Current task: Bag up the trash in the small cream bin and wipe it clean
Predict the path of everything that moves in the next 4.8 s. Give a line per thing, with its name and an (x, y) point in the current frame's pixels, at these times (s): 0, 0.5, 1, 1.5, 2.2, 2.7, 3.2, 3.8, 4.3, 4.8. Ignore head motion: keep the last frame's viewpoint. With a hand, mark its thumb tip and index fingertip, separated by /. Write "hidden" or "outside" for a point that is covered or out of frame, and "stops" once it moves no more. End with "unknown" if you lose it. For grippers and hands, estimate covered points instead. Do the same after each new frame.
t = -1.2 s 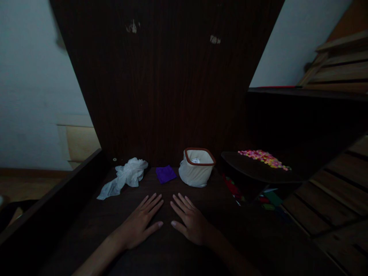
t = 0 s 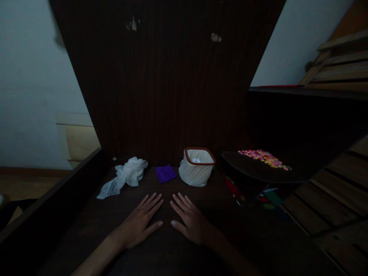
small cream bin: (197, 169) (197, 169) (197, 169) (197, 169) (194, 168) (194, 170) (186, 190) (157, 220) (160, 219) (163, 219)
brown bin rim ring: (200, 156) (200, 156) (200, 156) (200, 156) (199, 156) (200, 157) (191, 170) (157, 200) (162, 200) (163, 201)
white trash bag with crumpled paper: (196, 170) (196, 170) (196, 170) (196, 170) (191, 171) (190, 171) (184, 193) (155, 216) (159, 215) (163, 214)
left hand: (160, 225)/(166, 201) (160, 225)/(166, 201) (160, 224)/(165, 201) (161, 224)/(166, 201) (161, 224)/(166, 201) (161, 223)/(166, 201) (158, 212)/(155, 185) (156, 245)/(160, 209) (162, 240)/(159, 194) (160, 245)/(157, 192)
right hand: (172, 224)/(169, 203) (172, 224)/(169, 203) (172, 224)/(169, 203) (172, 225)/(170, 203) (185, 162)/(186, 157) (190, 164)/(191, 164) (187, 191)/(186, 188) (164, 237)/(160, 233) (172, 235)/(168, 230) (170, 237)/(165, 176)

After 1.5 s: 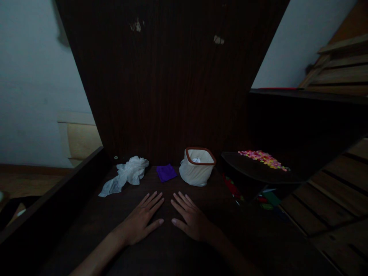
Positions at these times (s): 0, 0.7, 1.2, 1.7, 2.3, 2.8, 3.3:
small cream bin: (197, 169) (194, 168) (194, 169) (187, 189) (158, 218) (161, 216) (164, 216)
brown bin rim ring: (200, 156) (200, 156) (200, 157) (192, 170) (159, 198) (163, 199) (164, 199)
white trash bag with crumpled paper: (196, 171) (191, 170) (191, 171) (185, 192) (157, 214) (160, 213) (163, 212)
left hand: (162, 222)/(167, 199) (162, 222)/(166, 199) (162, 221)/(166, 200) (159, 210)/(156, 184) (157, 242)/(161, 207) (163, 237)/(160, 192) (161, 242)/(158, 190)
right hand: (172, 223)/(170, 202) (186, 161)/(187, 157) (191, 163)/(191, 163) (189, 189)/(187, 187) (166, 233)/(162, 230) (174, 231)/(170, 227) (172, 233)/(166, 175)

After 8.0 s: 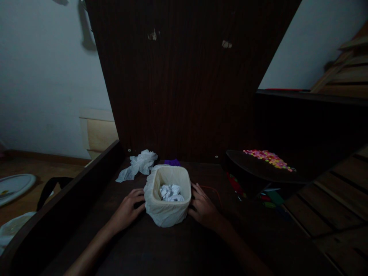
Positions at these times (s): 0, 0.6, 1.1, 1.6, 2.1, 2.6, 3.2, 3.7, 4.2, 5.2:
left hand: (149, 204)/(152, 205) (152, 210)/(156, 207) (153, 214)/(152, 208) (150, 208)/(146, 210) (148, 207)/(144, 210) (147, 208)/(143, 210) (149, 219)/(144, 207) (144, 210)/(143, 216) (150, 197)/(154, 195) (149, 189)/(153, 186)
right hand: (188, 210)/(182, 203) (187, 208)/(178, 198) (192, 204)/(187, 204) (191, 206)/(187, 210) (192, 203)/(193, 207) (199, 205)/(199, 207) (193, 203)/(196, 210) (187, 199)/(186, 187) unknown

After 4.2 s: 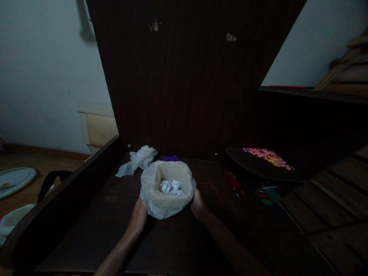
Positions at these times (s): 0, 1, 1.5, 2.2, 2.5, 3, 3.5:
white trash bag with crumpled paper: (168, 190) (169, 190) (167, 187) (177, 174) (178, 171) (175, 175) (181, 163)
left hand: (149, 192)/(154, 190) (148, 184)/(152, 181) (137, 188)/(141, 173) (140, 160)/(147, 140) (152, 147)/(150, 139) (150, 163)/(151, 163) (162, 164)/(161, 141)

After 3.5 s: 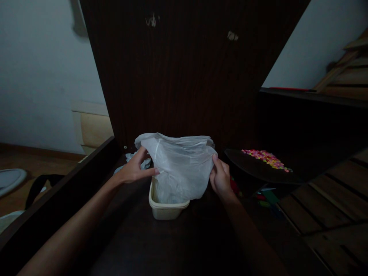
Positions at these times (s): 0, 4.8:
white trash bag with crumpled paper: (179, 168) (177, 184)
left hand: (159, 169)/(159, 144) (199, 166)/(204, 160)
right hand: (214, 156)/(207, 161) (197, 166)/(187, 143)

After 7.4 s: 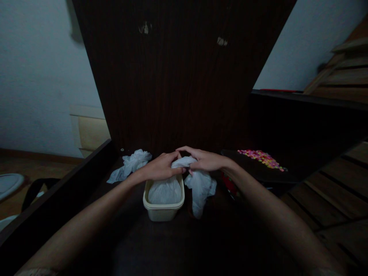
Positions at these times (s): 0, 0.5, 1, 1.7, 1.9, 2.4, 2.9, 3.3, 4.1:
white trash bag with crumpled paper: (171, 184) (186, 202) (185, 200) (178, 192) (171, 190) (169, 185) (166, 185) (166, 183) (164, 182)
left hand: (185, 169)/(183, 167) (189, 171)/(176, 178) (198, 186)/(180, 163) (168, 181)/(178, 168) (162, 179)/(174, 170) (165, 169)/(169, 170) (160, 175)/(159, 173) (151, 176)/(154, 178) (147, 155)/(160, 152)
right hand: (189, 169)/(173, 153) (181, 165)/(175, 155) (176, 164)/(173, 157) (176, 170)/(178, 158) (179, 171)/(183, 155) (186, 176)/(182, 159) (177, 175)/(180, 164) (179, 175)/(180, 161) (174, 185)/(175, 175)

